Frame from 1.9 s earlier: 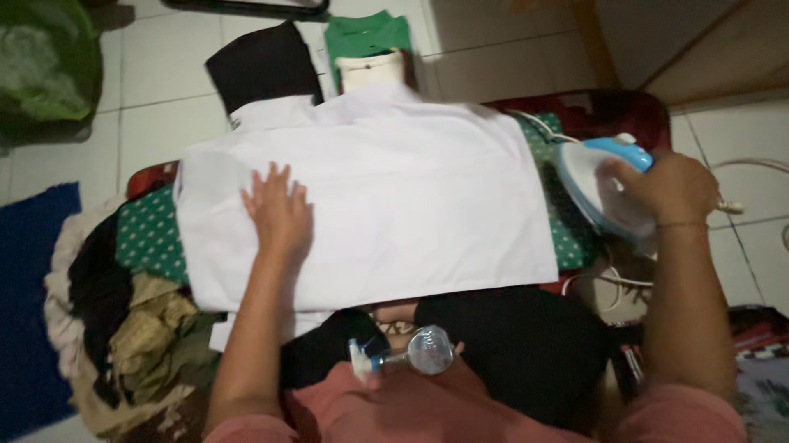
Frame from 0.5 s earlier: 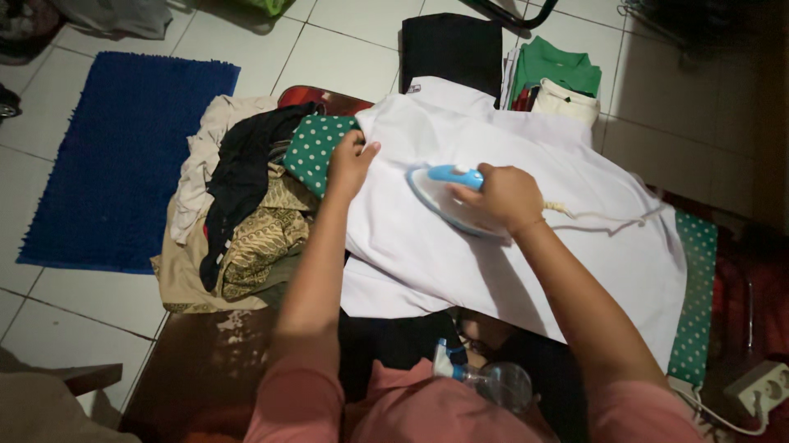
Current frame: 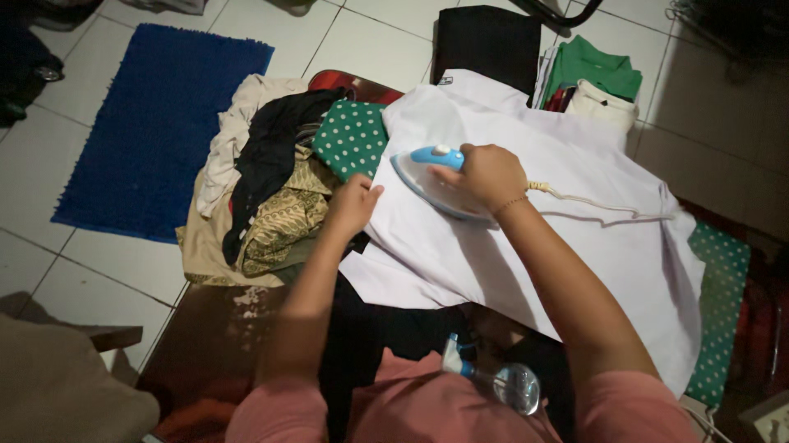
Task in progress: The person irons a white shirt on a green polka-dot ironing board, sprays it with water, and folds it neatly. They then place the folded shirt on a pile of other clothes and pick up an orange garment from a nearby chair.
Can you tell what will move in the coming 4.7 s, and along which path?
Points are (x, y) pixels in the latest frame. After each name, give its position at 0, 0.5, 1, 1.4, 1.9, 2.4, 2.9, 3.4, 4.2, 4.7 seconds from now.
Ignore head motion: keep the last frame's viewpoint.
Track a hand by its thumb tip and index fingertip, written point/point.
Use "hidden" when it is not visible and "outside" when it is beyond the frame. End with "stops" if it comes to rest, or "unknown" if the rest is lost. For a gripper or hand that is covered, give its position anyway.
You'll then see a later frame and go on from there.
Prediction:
blue and white iron: (440, 181) (421, 206) (502, 194) (495, 262) (513, 205) (509, 175) (606, 260) (569, 295) (627, 299) (623, 241)
white shirt: (518, 215) (512, 209) (522, 204) (516, 199) (520, 213) (516, 215) (529, 216) stops
left hand: (382, 193)/(368, 190) (360, 215)/(347, 194) (361, 209)/(348, 191) (356, 201)/(343, 183) (380, 154)/(362, 139) (378, 151)/(362, 131) (392, 174)/(379, 148) (451, 291)/(457, 280) (446, 295)/(448, 280) (468, 275)/(483, 240)
right hand: (433, 175)/(464, 169) (421, 206)/(445, 187) (496, 190)/(529, 187) (508, 273)/(534, 256) (512, 198)/(541, 195) (502, 159)/(532, 172) (604, 245)/(630, 258) (570, 297)/(598, 299) (623, 292)/(651, 298) (621, 228)/(650, 245)

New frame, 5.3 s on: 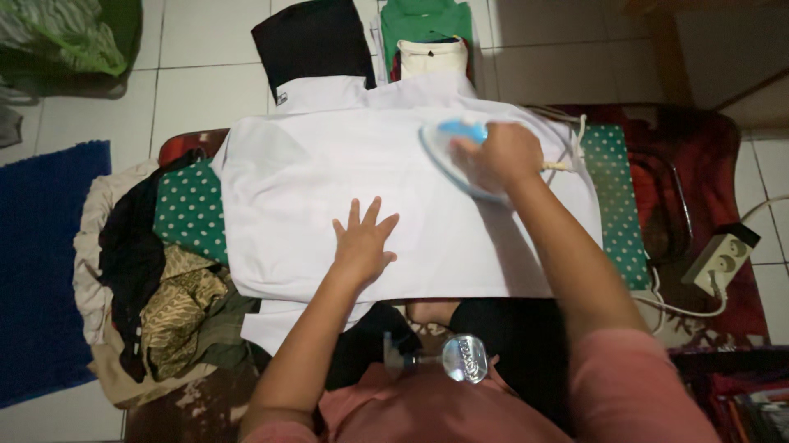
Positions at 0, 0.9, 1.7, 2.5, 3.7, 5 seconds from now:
blue and white iron: (465, 156) (539, 256) (568, 155) (416, 201) (594, 223) (668, 217)
white shirt: (401, 203) (401, 203) (401, 203) (401, 203) (401, 203) (401, 220)
left hand: (393, 260)/(396, 216) (386, 247)/(391, 203) (382, 247)/(385, 203) (354, 245)/(333, 193) (422, 275)/(416, 216) (383, 220)/(360, 179)
right hand: (454, 148)/(489, 146) (546, 265)/(568, 248) (565, 133)/(600, 142) (419, 203)/(444, 185) (591, 199)/(621, 216) (531, 147)/(548, 145)

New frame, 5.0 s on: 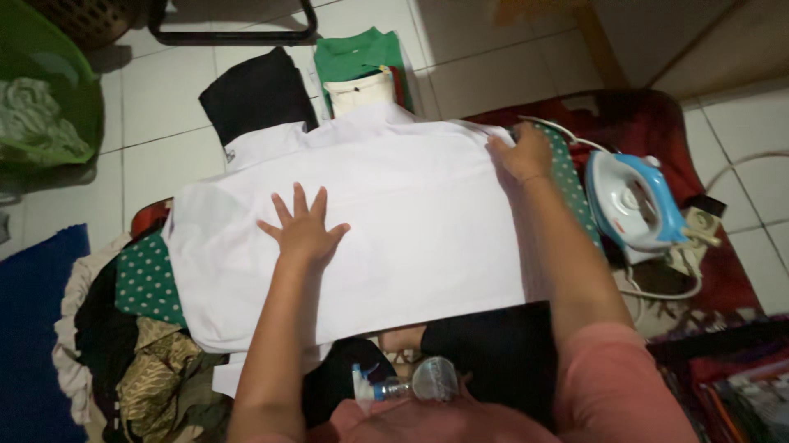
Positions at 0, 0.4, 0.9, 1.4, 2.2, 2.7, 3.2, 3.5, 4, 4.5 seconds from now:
blue and white iron: (634, 206) (634, 206) (634, 206) (634, 206) (634, 206) (623, 195) (477, 161) (490, 148) (455, 175) (550, 175)
white shirt: (357, 228) (356, 216) (349, 211) (347, 206) (317, 202) stops
right hand: (499, 139)/(518, 134) (543, 127)/(545, 135) (526, 140)/(533, 135) (541, 139)/(537, 140) (524, 154)/(546, 131) (629, 169)/(666, 186) (477, 151)/(517, 149) (487, 125)/(527, 139) (454, 164)/(491, 164) (552, 153)/(584, 175)

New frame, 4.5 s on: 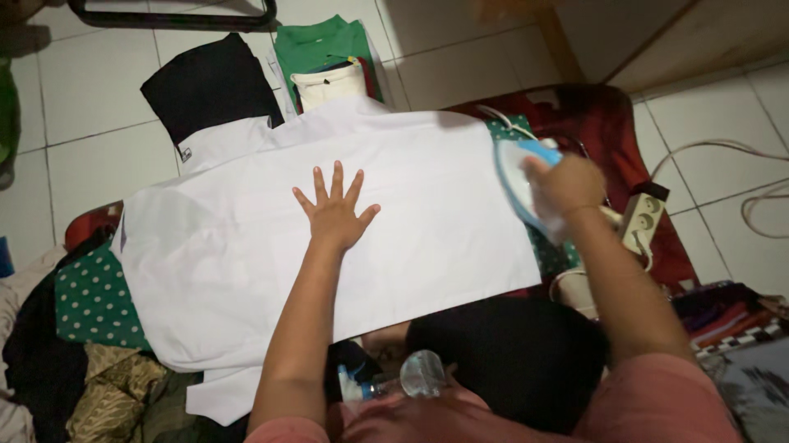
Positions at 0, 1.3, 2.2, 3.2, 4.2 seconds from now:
blue and white iron: (530, 182) (609, 211) stops
white shirt: (327, 228) (331, 282) (342, 244) (346, 219) (356, 210)
left hand: (379, 208)/(360, 173) (203, 346)/(208, 317) (201, 321)/(212, 301) (189, 273)/(182, 274) (200, 277)/(179, 270)
right hand: (529, 162)/(560, 180) (523, 295)/(517, 278) (570, 241)/(570, 237) (533, 209)/(539, 210) (544, 220)/(552, 212)

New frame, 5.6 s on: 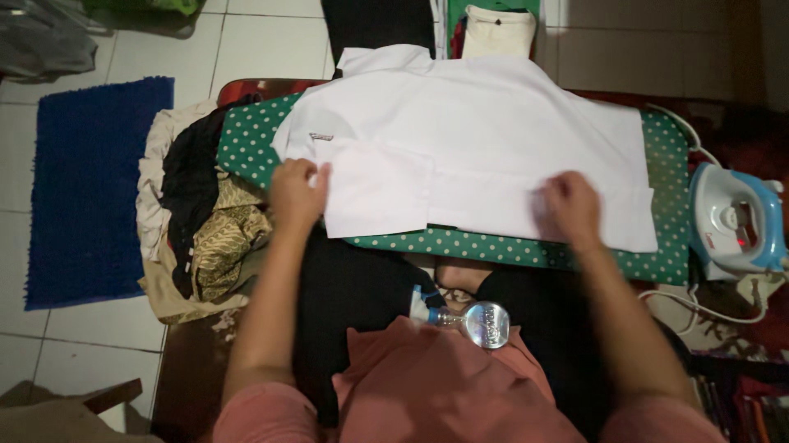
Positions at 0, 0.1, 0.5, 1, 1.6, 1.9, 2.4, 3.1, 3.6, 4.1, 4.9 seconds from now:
white shirt: (466, 154) (464, 150) (470, 156) (475, 148) (472, 136) (466, 146) (469, 159) (490, 176) (490, 145) (467, 157) (484, 146)
left hand: (325, 167)/(310, 172) (330, 167)/(315, 169) (331, 135)/(320, 135) (332, 137)/(322, 133) (292, 173)/(275, 165) (296, 191)/(278, 180) (351, 212)/(338, 182) (411, 248)/(425, 219) (386, 158)/(366, 121) (336, 68)/(314, 83) (304, 71)/(301, 52)
right hand: (548, 184)/(554, 182) (482, 183)/(488, 186) (431, 173)/(437, 184) (427, 160)/(436, 171) (583, 201)/(599, 191) (610, 221)/(639, 203) (598, 222)/(625, 199) (650, 255)/(663, 257) (659, 163)/(671, 165) (621, 88)/(629, 87) (691, 101)/(698, 82)

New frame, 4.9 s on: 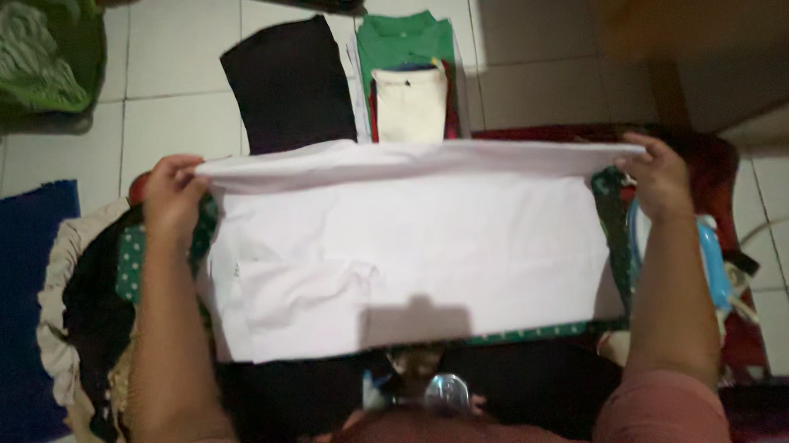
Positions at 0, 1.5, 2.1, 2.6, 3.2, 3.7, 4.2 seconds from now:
white shirt: (413, 240) (434, 246) (424, 236) (420, 240) (433, 242) (438, 240) (439, 238)
left hand: (208, 181)/(201, 164) (193, 239)/(194, 232) (262, 213)/(247, 196) (259, 240)/(251, 214) (289, 255)/(286, 225) (270, 222)/(270, 205) (253, 175)/(251, 192)
right hand: (621, 165)/(624, 146) (473, 198)/(472, 194) (379, 203)/(381, 191) (378, 223)/(372, 212) (373, 258)/(364, 231) (389, 242)/(387, 209) (433, 200)/(436, 190)

